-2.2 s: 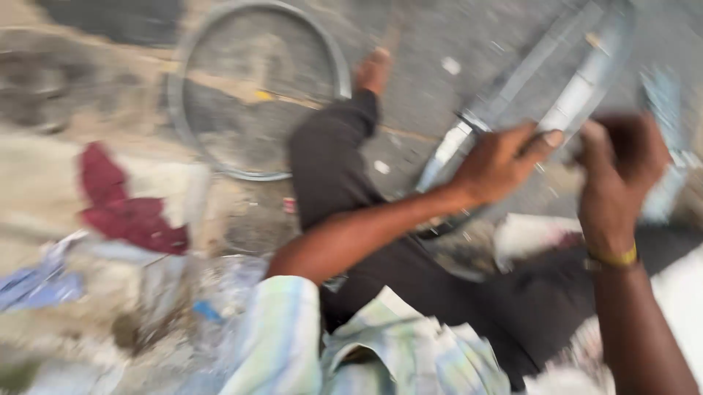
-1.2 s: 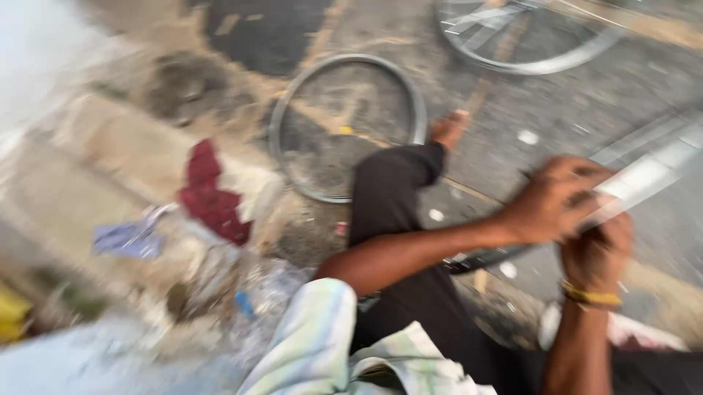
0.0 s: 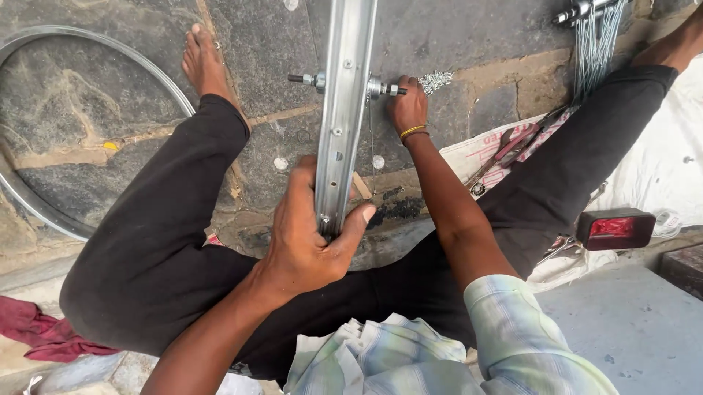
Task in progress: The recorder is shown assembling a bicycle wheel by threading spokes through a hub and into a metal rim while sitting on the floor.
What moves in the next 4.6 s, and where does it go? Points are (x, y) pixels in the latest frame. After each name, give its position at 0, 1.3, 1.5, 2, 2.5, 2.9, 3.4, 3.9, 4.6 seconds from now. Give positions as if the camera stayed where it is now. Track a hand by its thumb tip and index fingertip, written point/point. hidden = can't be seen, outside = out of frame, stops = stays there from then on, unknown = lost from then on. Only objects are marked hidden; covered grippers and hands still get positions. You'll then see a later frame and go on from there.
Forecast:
partly laced bicycle wheel: (347, 88) (326, 197) (320, 180) (330, 172) (337, 163) (329, 187) (315, 156) (315, 103) (314, 136)
left hand: (368, 210)/(339, 174) (395, 246)/(369, 214) (334, 242)/(325, 190) (329, 228)/(317, 171) (330, 225)/(318, 170) (332, 222)/(315, 166) (356, 239)/(329, 162) (354, 227)/(321, 160) (339, 204)/(322, 162)
right hand: (397, 97)/(400, 89) (373, 240)/(362, 204) (386, 176)/(388, 159) (358, 189)/(331, 150) (363, 166)/(339, 144) (348, 229)/(324, 160) (354, 200)/(345, 159) (353, 93)/(359, 104) (325, 158)/(326, 126)

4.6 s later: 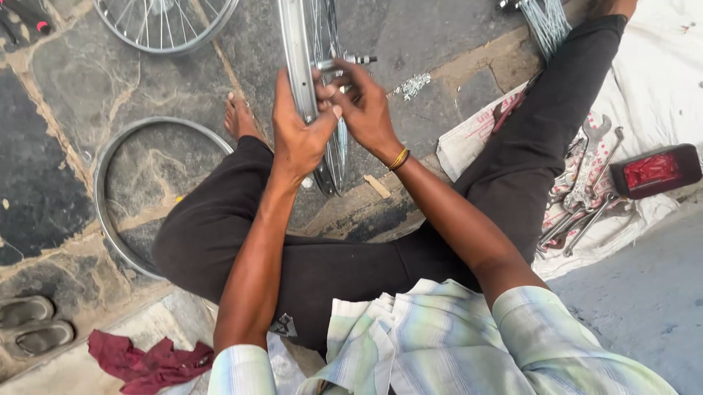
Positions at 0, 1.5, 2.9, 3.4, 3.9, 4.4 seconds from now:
partly laced bicycle wheel: (311, 66) (316, 55) (301, 103) (293, 111) (295, 106) (288, 108)
left hand: (336, 106)/(317, 75) (351, 121)/(329, 100) (354, 129)/(327, 106) (349, 122)/(319, 91) (343, 124)/(316, 91) (284, 94)/(268, 60)
right hand: (326, 91)/(324, 71) (389, 101)/(397, 99) (322, 112)/(297, 78) (312, 117)/(284, 103) (323, 110)/(326, 107) (313, 92)/(293, 87)

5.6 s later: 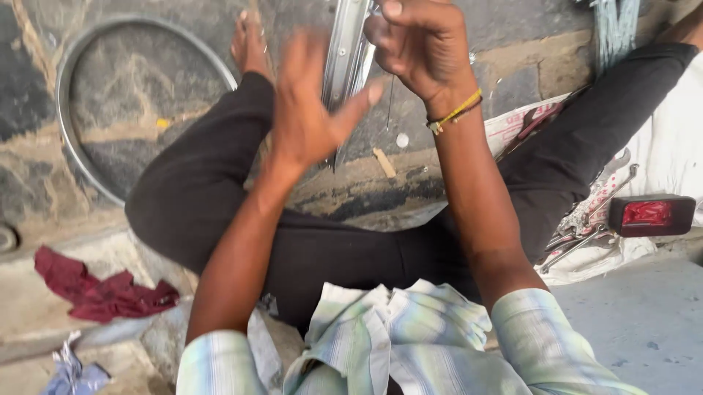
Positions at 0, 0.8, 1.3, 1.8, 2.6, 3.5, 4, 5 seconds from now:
partly laced bicycle wheel: (351, 49) outside outside (379, 31) (348, 72) (333, 87) (337, 84) (335, 76)
left hand: (379, 84)/(344, 28) (407, 87)/(366, 13) (404, 91)/(360, 31) (409, 109)/(387, 69) (415, 121)/(397, 78) (333, 50)/(335, 11) (338, 44)/(340, 21) (303, 17)/(298, 64)
right hand: (397, 5)/(394, 11) (439, 77)/(440, 62) (446, 86)/(450, 78) outside (383, 104)/(353, 71) (353, 69)/(329, 19) (349, 75)/(328, 15) (348, 131)/(348, 133)

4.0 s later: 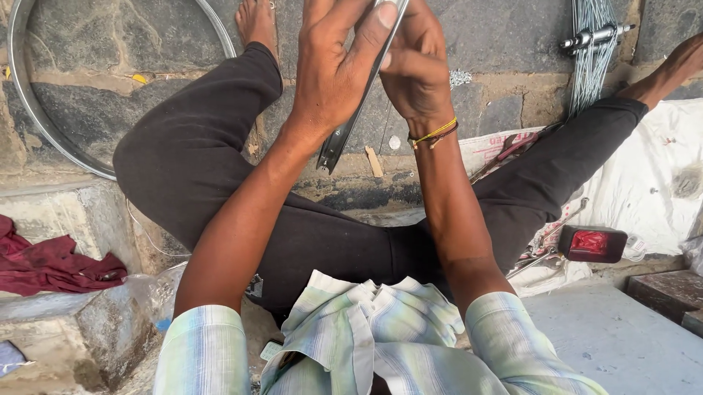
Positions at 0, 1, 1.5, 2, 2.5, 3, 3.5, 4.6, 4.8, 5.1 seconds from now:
partly laced bicycle wheel: (371, 60) (347, 61) (349, 56) (349, 51) (345, 48) (343, 43) (342, 52) (399, 41) (406, 46) (383, 40)
left hand: (387, 17)/outside outside/(331, 33) outside/(367, 1) outside outside outside outside (420, 91)/(397, 42) (431, 110)/(414, 48) (440, 106)/(417, 48)
right hand: (385, 54)/outside (342, 122)/(341, 124) (341, 126)/(342, 126) (349, 121)/(349, 108) (350, 104)/(348, 90) (366, 79)/(353, 89) (369, 84)/(360, 97) (407, 73)/(400, 81) (406, 77)/(400, 60) (390, 56)/(395, 63)

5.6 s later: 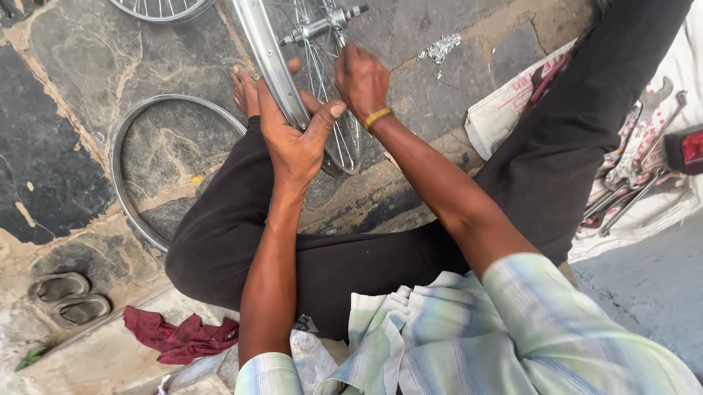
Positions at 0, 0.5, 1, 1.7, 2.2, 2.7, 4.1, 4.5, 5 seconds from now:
partly laced bicycle wheel: (299, 55) (303, 52) (305, 48) (322, 55) (302, 92) (304, 95) (316, 90) (309, 91) (301, 99)
left hand: (340, 105)/(298, 71) (340, 111)/(313, 66) (344, 119)/(312, 87) (370, 118)/(343, 105) (369, 118)/(341, 91) (377, 114)/(347, 85) (390, 92)/(353, 77) (371, 103)/(349, 75) (358, 111)/(333, 92)
right hand: (341, 52)/(348, 57) (328, 68)/(314, 39) (431, 53)/(435, 46) (428, 5)/(424, 5) (331, 110)/(295, 86) (332, 110)/(317, 96) (335, 89)/(341, 77) (328, 102)/(325, 90) (320, 98)/(334, 90)

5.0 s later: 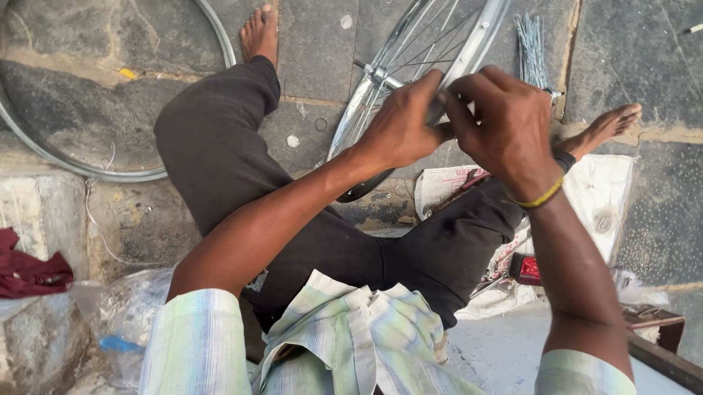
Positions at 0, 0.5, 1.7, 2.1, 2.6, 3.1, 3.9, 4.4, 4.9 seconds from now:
partly laced bicycle wheel: (420, 86) (427, 76) (420, 66) (432, 46) (418, 55) (412, 67) (409, 70) (414, 63) (407, 84)
left hand: (452, 122)/(446, 98) (438, 88)/(436, 52) (410, 130)/(403, 84) (432, 132)/(410, 96) (442, 124)/(418, 99) (436, 128)/(429, 100) (430, 128)/(427, 102) (436, 83)/(430, 49) (423, 68)/(424, 33)
right hand: (446, 94)/(457, 96) (433, 106)/(413, 92) (456, 84)/(456, 80) (405, 133)/(411, 128) (489, 58)/(484, 54) (439, 104)/(450, 74) (437, 100)/(450, 68) (436, 86)/(420, 85) (424, 92)/(415, 46)

